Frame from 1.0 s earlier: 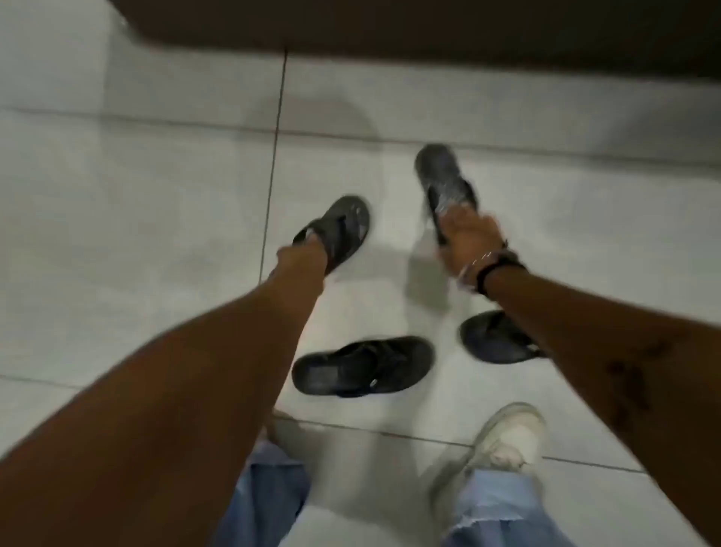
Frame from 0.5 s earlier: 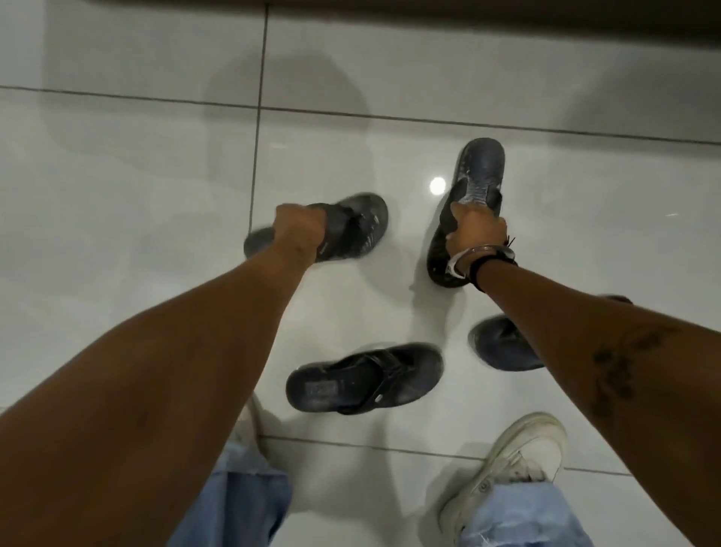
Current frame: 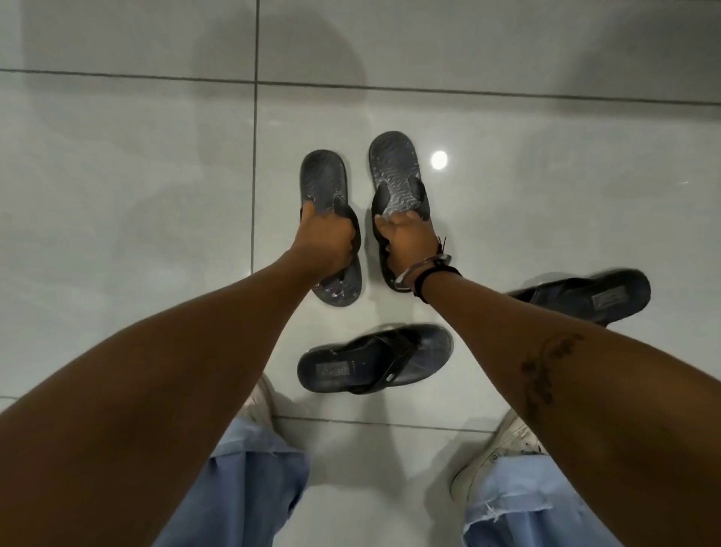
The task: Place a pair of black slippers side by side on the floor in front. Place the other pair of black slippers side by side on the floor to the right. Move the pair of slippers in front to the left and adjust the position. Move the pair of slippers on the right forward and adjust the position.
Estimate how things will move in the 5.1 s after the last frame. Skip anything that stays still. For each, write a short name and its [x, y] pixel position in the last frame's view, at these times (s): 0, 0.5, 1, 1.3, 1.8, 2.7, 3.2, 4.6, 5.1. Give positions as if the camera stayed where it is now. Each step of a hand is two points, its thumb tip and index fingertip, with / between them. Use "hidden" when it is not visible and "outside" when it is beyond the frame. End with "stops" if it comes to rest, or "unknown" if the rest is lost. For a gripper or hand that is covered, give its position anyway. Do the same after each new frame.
black textured flip-flop: [330, 226] [333, 229] [333, 229] [333, 229] [333, 229] [340, 233] [336, 231] [235, 159] [266, 203]
black textured flip-flop: [400, 210] [400, 203] [400, 203] [400, 203] [400, 203] [394, 228] [399, 236] [286, 164] [304, 165]
black flip-flop with heel label: [375, 359] [374, 359] [412, 354] [536, 338] [561, 285] [561, 277] [561, 277] [561, 277] [561, 293]
black flip-flop with heel label: [575, 302] [585, 311] [602, 314] [658, 311] [665, 308] [640, 294] [640, 294] [640, 294] [651, 303]
left hand: [353, 244]/[344, 235] [370, 326]/[349, 342] [451, 358]/[440, 363] [592, 357]/[578, 357] [595, 319]/[592, 325] [357, 243]/[360, 251] [386, 244]/[373, 246] [265, 152]/[239, 159] [478, 239]/[456, 202]
right hand: [387, 233]/[380, 214] [523, 288]/[558, 284] [557, 323]/[551, 308] [623, 342]/[608, 334] [629, 335]/[613, 328] [383, 260]/[383, 257] [455, 260]/[462, 223] [447, 265]/[462, 225] [600, 313]/[597, 313]

